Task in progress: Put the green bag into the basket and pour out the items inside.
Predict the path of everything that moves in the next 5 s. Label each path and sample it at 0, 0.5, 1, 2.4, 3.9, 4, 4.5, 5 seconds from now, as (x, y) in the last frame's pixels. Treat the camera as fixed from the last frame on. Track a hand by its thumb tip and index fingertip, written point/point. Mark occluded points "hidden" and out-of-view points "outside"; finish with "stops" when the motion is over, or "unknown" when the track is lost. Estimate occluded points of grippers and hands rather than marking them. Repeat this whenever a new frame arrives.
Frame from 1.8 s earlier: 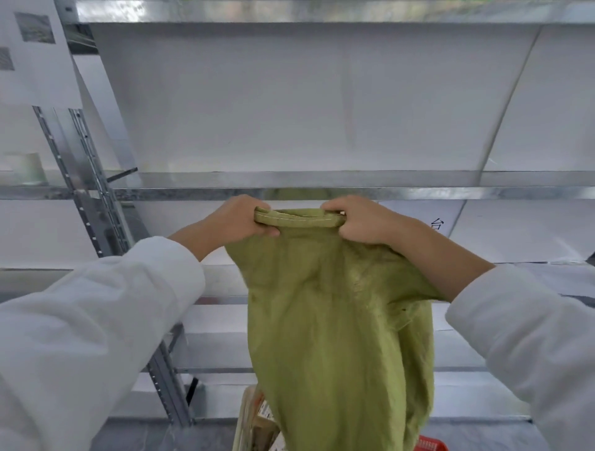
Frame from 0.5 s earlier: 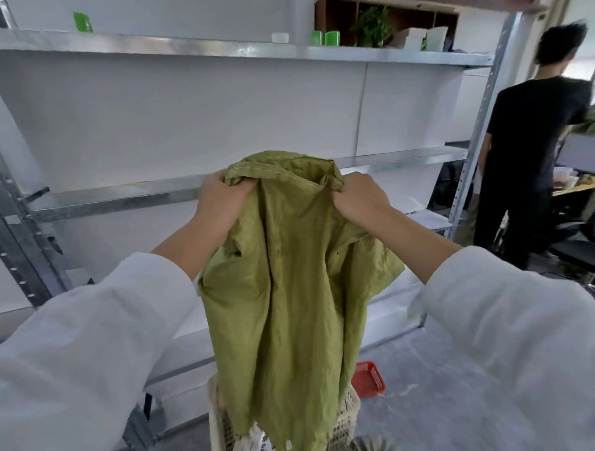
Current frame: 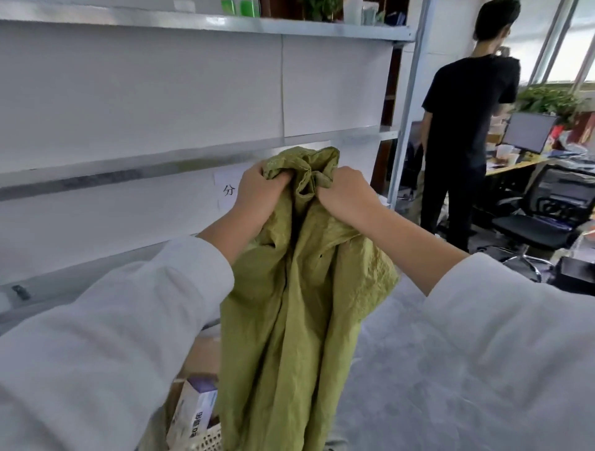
green woven bag: (296, 302) (376, 285) (383, 260) (392, 367) (396, 382) stops
left hand: (296, 169)/(294, 167) (393, 182)/(387, 180) (385, 187)/(380, 191) (423, 408)/(416, 394) (390, 255)/(379, 249) (394, 232)/(382, 225) (403, 203)/(388, 190) (311, 292)/(294, 276)
right hand: (318, 184)/(328, 197) (412, 193)/(416, 204) (398, 193)/(400, 197) (448, 386)/(438, 386) (405, 243)/(394, 231) (410, 222)/(399, 209) (407, 192)/(395, 172) (335, 272)/(322, 250)

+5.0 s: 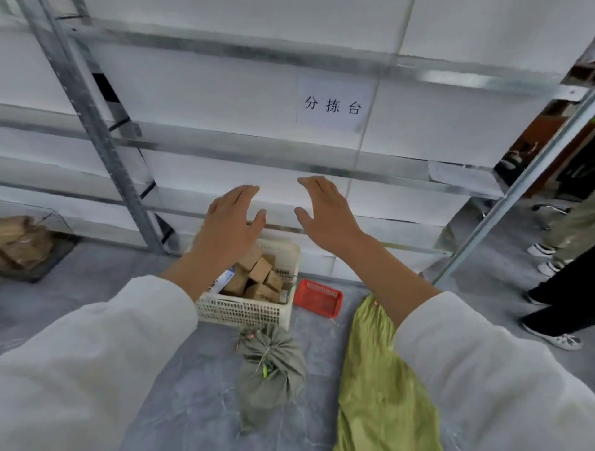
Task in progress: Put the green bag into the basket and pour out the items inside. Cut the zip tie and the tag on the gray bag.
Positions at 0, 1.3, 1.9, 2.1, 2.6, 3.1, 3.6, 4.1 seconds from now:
gray woven bag: (270, 372) (270, 372) (270, 372) (270, 372) (269, 369) (256, 360) (251, 356) hidden
green utility knife: (265, 371) (265, 371) (265, 371) (263, 360) (281, 339) (256, 326) (251, 331) hidden
left hand: (260, 211)/(257, 188) (249, 289)/(252, 284) (248, 364)/(249, 362) (256, 353)/(255, 353) (268, 343)/(266, 339) (254, 324)/(256, 324) (245, 327)/(250, 325) unknown
right hand: (298, 205)/(301, 177) (262, 299)/(267, 292) (261, 370)/(263, 366) (264, 370)/(266, 362) (281, 345)/(281, 350) (255, 329)/(253, 328) (251, 340)/(249, 341) unknown

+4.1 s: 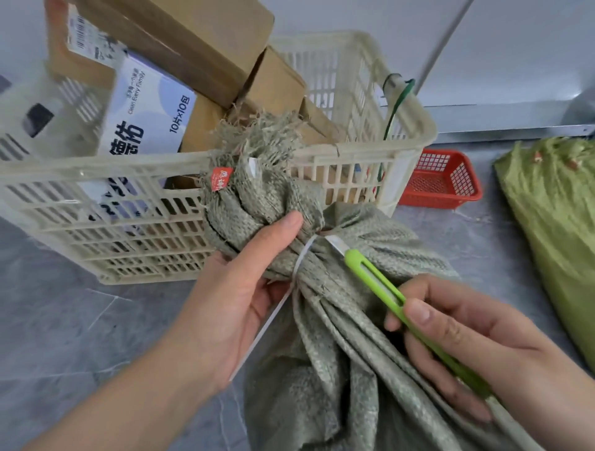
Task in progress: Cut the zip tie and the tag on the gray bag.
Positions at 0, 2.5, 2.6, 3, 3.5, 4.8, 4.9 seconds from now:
gray woven bag: hidden hidden hidden (304, 352) (231, 412) hidden hidden
green utility knife: hidden hidden hidden (359, 348) (317, 268) outside outside
white zip tie: (294, 279) (294, 279) (294, 279) (294, 279) (281, 253) outside outside

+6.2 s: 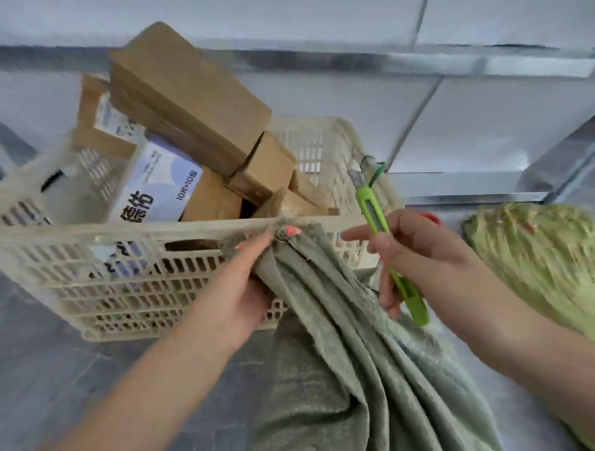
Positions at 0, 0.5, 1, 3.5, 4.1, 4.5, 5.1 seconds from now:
gray woven bag: (363, 363) (359, 377) (391, 370) hidden hidden hidden hidden
green utility knife: (389, 249) (348, 234) (407, 236) hidden hidden hidden hidden
left hand: (279, 236)/(289, 232) (333, 317)/(309, 247) (331, 306)/(313, 242) unknown
right hand: (374, 236)/(360, 246) (345, 232)/(324, 260) (410, 249)/(390, 251) unknown

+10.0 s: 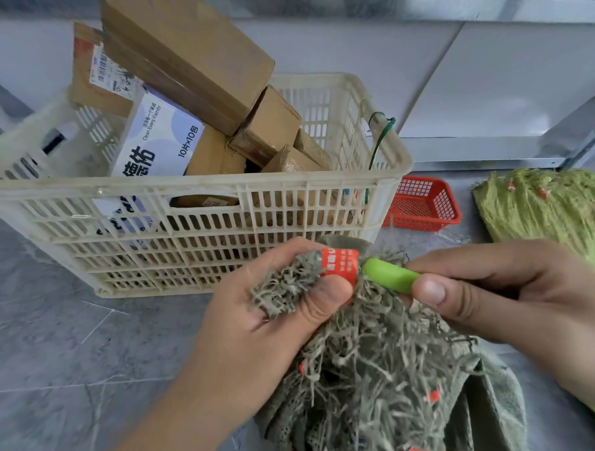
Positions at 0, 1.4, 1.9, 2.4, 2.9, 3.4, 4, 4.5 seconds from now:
gray woven bag: (390, 367) (382, 383) (382, 387) (387, 378) (360, 397) (347, 404) (288, 414) (333, 408)
green utility knife: (404, 281) (392, 306) (399, 313) (392, 250) (355, 285) (369, 272) (228, 209) (231, 387)
left hand: (375, 304)/(357, 246) (336, 337)/(336, 330) (343, 333)/(351, 324) (320, 330)/(337, 292) (330, 304)/(327, 273) (323, 297)/(312, 214) (209, 245)/(237, 259) (228, 394)/(227, 402)
right hand: (414, 305)/(388, 306) (383, 311)/(388, 322) (377, 317)/(385, 320) (410, 244)/(385, 273) (355, 301)/(313, 269) (367, 286)/(333, 244) (218, 291)/(228, 240) (253, 322)/(261, 278)

